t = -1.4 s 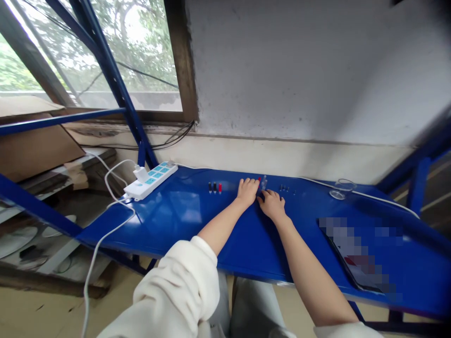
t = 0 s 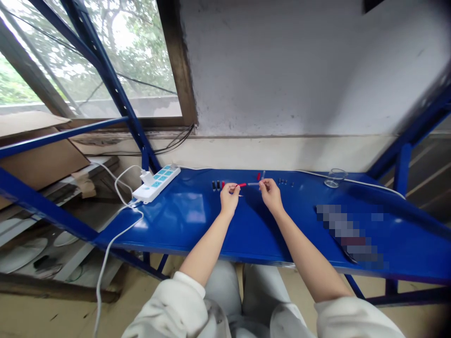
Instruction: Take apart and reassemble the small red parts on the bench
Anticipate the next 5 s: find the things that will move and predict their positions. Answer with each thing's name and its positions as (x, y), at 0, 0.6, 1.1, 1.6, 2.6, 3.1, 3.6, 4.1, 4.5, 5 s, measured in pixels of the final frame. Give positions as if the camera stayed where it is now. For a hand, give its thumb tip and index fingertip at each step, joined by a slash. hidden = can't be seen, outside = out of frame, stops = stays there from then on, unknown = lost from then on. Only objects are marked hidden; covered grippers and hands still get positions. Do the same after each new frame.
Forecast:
small red plastic part: (242, 185) (249, 188) (245, 188) (231, 185) stops
small red plastic part: (259, 177) (259, 177) (259, 177) (259, 177) (259, 177) (258, 176) (253, 183) (247, 193) (245, 192) (244, 190)
left hand: (239, 186)/(237, 186) (245, 189)/(244, 187) (243, 186)/(243, 181) (215, 183)/(216, 183) (245, 200)/(248, 201) (244, 198)/(247, 199) (243, 197)/(247, 198) (244, 198)/(246, 192) (243, 194)/(244, 192) (241, 192)/(242, 188)
right hand: (261, 182)/(260, 184) (255, 185)/(255, 187) (245, 193)/(245, 192) (231, 190)/(232, 190) (264, 183)/(267, 182) (255, 179)/(258, 178) (252, 186)/(253, 188) (249, 196)/(246, 196) (246, 195)/(243, 196) (249, 194)/(247, 194)

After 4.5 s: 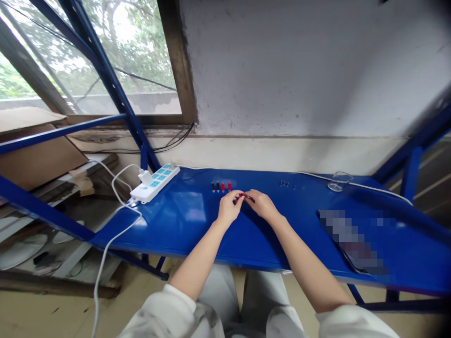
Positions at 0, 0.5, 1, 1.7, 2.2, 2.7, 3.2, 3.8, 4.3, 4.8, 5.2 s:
small red plastic part: (245, 195) (244, 193) (244, 196) (244, 189) (235, 186) (236, 186) (236, 186) (236, 186) (241, 188) (247, 189) (248, 188)
left hand: (243, 197)/(244, 194) (241, 195)/(242, 191) (244, 199)/(246, 195) (240, 195)/(240, 190) (230, 189)/(229, 187) (240, 197)/(242, 199) (248, 190)/(252, 190) (238, 191)/(234, 177) (239, 191)/(236, 179) (243, 189)/(245, 187) (244, 187)/(244, 188)
right hand: (246, 198)/(243, 198) (249, 197)/(247, 197) (248, 198)/(244, 192) (242, 194)/(243, 194) (235, 191)/(236, 192) (244, 194)/(245, 191) (254, 193)/(250, 195) (253, 193)/(248, 194) (251, 192)/(247, 193) (254, 187)/(251, 196) (255, 185)/(254, 198)

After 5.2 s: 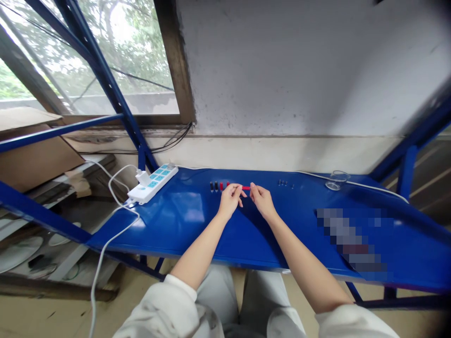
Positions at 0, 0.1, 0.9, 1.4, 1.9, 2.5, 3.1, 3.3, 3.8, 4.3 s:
small red plastic part: (246, 188) (246, 188) (241, 191) (240, 193) (246, 190) (257, 175) stops
small clear plastic tube: hidden hidden (239, 184) (243, 185) hidden hidden hidden hidden (262, 174) (261, 175)
left hand: (242, 186)/(243, 188) (241, 186)/(242, 189) (239, 184)/(240, 188) (240, 186)/(243, 189) (241, 189)/(242, 189) (247, 197)/(251, 199) (248, 199)/(251, 200) (245, 198)/(247, 194) (235, 195)/(226, 179) (230, 189)/(231, 184)
right hand: (253, 185)/(253, 198) (253, 185)/(252, 198) (246, 189)/(245, 190) (242, 194)/(242, 195) (246, 193)/(248, 195) (257, 178)/(258, 178) (260, 180)/(259, 180) (260, 181)/(259, 180) (264, 184)/(262, 180) (250, 193)/(249, 187)

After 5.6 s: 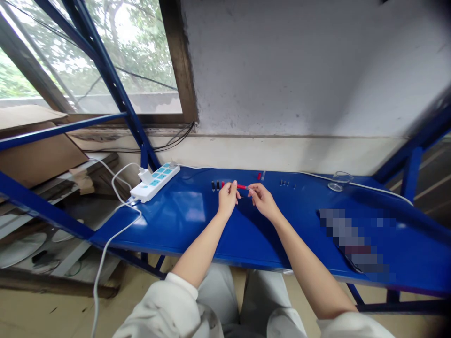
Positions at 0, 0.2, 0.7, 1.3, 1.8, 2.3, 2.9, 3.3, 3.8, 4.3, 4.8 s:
small red plastic part: (242, 187) (235, 184) (243, 194) (245, 193) (260, 178) stops
small red plastic part: (223, 185) (223, 185) (223, 185) (223, 185) (223, 185) (223, 185) (223, 185) (223, 185) (233, 186) (245, 188) (235, 184)
small clear plastic tube: hidden (247, 184) (244, 185) (257, 178) (265, 174) stops
left hand: (236, 182)/(237, 192) (231, 180)/(234, 189) (242, 186)/(244, 191) (244, 187)/(247, 188) (245, 191)/(247, 191) (249, 197)/(252, 196) (249, 198)/(252, 199) (235, 192)/(233, 179) (223, 190)/(226, 183) (241, 186)/(243, 186) (231, 181)/(234, 190)
right hand: (251, 190)/(249, 188) (254, 187)/(253, 186) (246, 192)/(245, 195) (243, 198)/(246, 201) (261, 181)/(262, 183) (259, 182)/(260, 184) (260, 182)/(263, 184) (261, 183)/(264, 183) (258, 188)/(262, 190) (250, 184)/(249, 195) (255, 182)/(252, 190)

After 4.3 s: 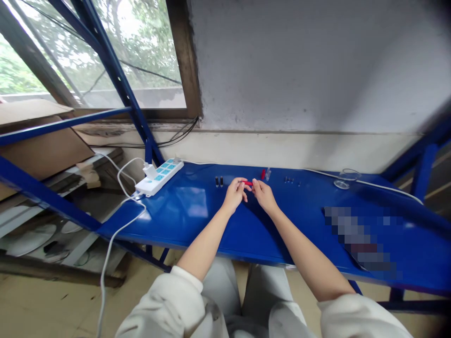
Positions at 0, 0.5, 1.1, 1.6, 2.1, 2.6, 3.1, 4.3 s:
small red plastic part: (249, 184) (239, 180) (244, 188) (264, 178) stops
small black plastic part: (221, 181) (221, 181) (221, 181) (221, 181) (221, 181) (221, 181) hidden (247, 182)
small clear plastic tube: hidden (252, 178) (262, 176) (268, 175) stops
left hand: (246, 182)/(247, 182) (235, 176)/(238, 186) (242, 181)/(245, 186) (241, 184)/(244, 186) (246, 187)/(249, 189) (248, 192)/(249, 190) (229, 186)/(218, 172) (243, 180)/(244, 182)
right hand: (255, 181)/(253, 191) (260, 178)/(257, 186) (243, 192)/(243, 193) (264, 183)/(265, 183) (263, 182)/(266, 185) (264, 181)/(268, 183) (266, 184)/(270, 188) (254, 181)/(253, 190)

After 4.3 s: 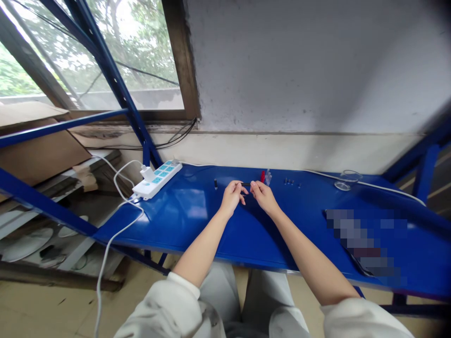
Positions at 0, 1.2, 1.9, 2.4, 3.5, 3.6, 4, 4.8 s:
small black plastic part: (246, 185) (245, 188) (247, 195) (264, 185) stops
small black plastic part: (216, 184) (216, 184) (216, 184) (216, 184) hidden hidden (219, 182) (244, 183)
small clear plastic tube: hidden (242, 182) (259, 182) (268, 182) stops
left hand: (242, 182)/(243, 184) (243, 182)/(243, 186) (248, 188)/(248, 189) (248, 189)/(248, 190) (219, 178)/(207, 173) (214, 179)/(205, 176) (213, 182)/(211, 182) (242, 183)/(241, 181)
right hand: (253, 183)/(252, 193) (250, 184)/(248, 186) (246, 197)/(248, 199) (263, 188)/(265, 191) (265, 187)/(269, 189) (265, 187)/(269, 188) (267, 188)/(270, 188) (252, 183)/(250, 195)

